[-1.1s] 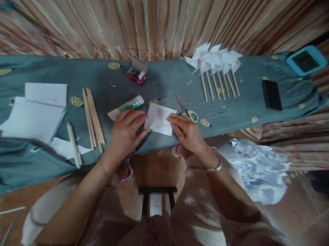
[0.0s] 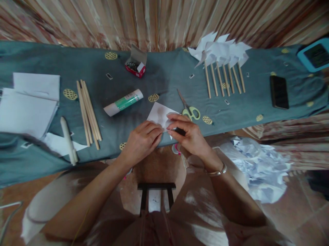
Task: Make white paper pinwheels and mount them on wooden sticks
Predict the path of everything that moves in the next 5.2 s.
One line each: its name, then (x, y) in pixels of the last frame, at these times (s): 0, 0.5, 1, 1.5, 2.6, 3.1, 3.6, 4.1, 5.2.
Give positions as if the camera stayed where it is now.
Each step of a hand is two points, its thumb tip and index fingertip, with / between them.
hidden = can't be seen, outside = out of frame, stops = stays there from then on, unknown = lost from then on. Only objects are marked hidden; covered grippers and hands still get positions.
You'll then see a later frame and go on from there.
white paper pinwheel sheet: (162, 120) (162, 120) (161, 119) (161, 119) (161, 119) (155, 119) (155, 118) (161, 122) (161, 122)
left hand: (162, 134)/(163, 132) (161, 137)/(166, 132) (161, 135)/(165, 132) (161, 134)/(164, 131) (160, 133)/(161, 132) (154, 130)/(155, 127) (158, 135)/(159, 135) (160, 140)/(161, 139) (161, 138)/(163, 138)
right hand: (169, 131)/(166, 130) (167, 129)/(166, 131) (166, 129)/(165, 128) (165, 129)/(163, 127) (174, 125)/(164, 116) (171, 128)/(162, 122) (171, 133)/(163, 125) (168, 132)/(164, 132) (165, 129)/(163, 130)

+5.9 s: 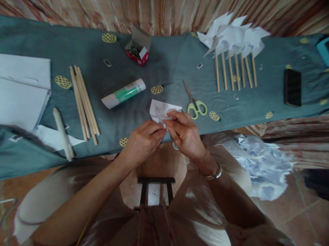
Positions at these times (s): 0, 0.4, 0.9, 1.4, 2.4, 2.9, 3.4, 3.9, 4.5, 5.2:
left hand: (163, 135)/(166, 134) (163, 135)/(165, 135) (159, 133)/(162, 131) (154, 127)/(155, 124) (157, 136)/(159, 135) (158, 137)/(161, 135) (161, 139)/(164, 137) stops
right hand: (168, 126)/(160, 124) (168, 129)/(159, 123) (181, 121)/(169, 115) (172, 125)/(171, 126) (171, 129)/(168, 129) (168, 129)/(167, 131) (168, 128)/(167, 131) (168, 128)/(167, 130) (167, 128)/(163, 127) (165, 130)/(159, 128)

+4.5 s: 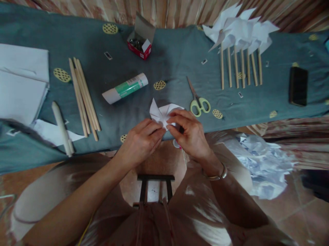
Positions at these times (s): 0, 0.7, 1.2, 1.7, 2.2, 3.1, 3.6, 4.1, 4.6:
left hand: (163, 135)/(166, 133) (164, 135)/(165, 133) (157, 130)/(159, 130) (154, 126)/(157, 121) (161, 130)/(164, 129) (158, 134)/(162, 133) (162, 131)/(165, 127) stops
right hand: (169, 125)/(165, 124) (167, 127)/(160, 125) (181, 119)/(171, 115) (178, 123)/(169, 119) (175, 125)/(171, 117) (176, 127)/(173, 128) (169, 126)/(168, 126) (167, 123)/(169, 124) (168, 123)/(168, 124)

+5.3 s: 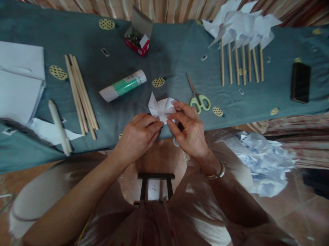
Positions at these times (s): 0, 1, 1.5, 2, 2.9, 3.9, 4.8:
white paper pinwheel sheet: (162, 111) (162, 110) (163, 111) (166, 109) (163, 110) (149, 101) (155, 103)
left hand: (160, 129)/(164, 125) (160, 129)/(163, 126) (160, 128)/(163, 125) (159, 115)/(149, 87) (168, 112)/(162, 110) (154, 100)/(150, 97) (160, 102)/(156, 100)
right hand: (169, 121)/(165, 120) (167, 125)/(158, 116) (173, 116)/(173, 101) (179, 110)/(178, 95) (166, 110)/(170, 93) (172, 115)/(170, 107) (171, 118)/(166, 116)

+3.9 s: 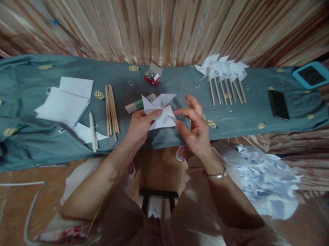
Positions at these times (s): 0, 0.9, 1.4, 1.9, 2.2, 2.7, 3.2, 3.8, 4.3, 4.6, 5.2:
white paper pinwheel sheet: (161, 111) (164, 113) (169, 115) (169, 116) (170, 116) (164, 111) (164, 110) (168, 115) (170, 115) stops
left hand: (164, 111)/(161, 110) (168, 112)/(165, 112) (172, 115)/(168, 116) (173, 117)/(168, 117) (173, 118)/(169, 117) (167, 109)/(164, 108) (167, 110)/(164, 109) (171, 116)/(167, 116) (173, 118)/(169, 117) stops
right hand: (176, 121)/(174, 115) (175, 123)/(172, 122) (175, 119)/(172, 120) (174, 119)/(173, 120) (175, 118)/(173, 120) (180, 123)/(173, 118) (180, 122)/(174, 118) (175, 122)/(172, 122) stops

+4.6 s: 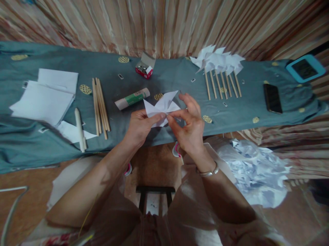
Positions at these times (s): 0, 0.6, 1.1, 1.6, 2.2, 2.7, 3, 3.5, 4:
right hand: (170, 116)/(168, 118) (170, 116)/(168, 119) (169, 116)/(168, 118) (168, 116)/(169, 117) (170, 115)/(170, 118) (169, 116)/(170, 119) (175, 111)/(174, 116) (175, 109)/(179, 111) (169, 110)/(172, 113)

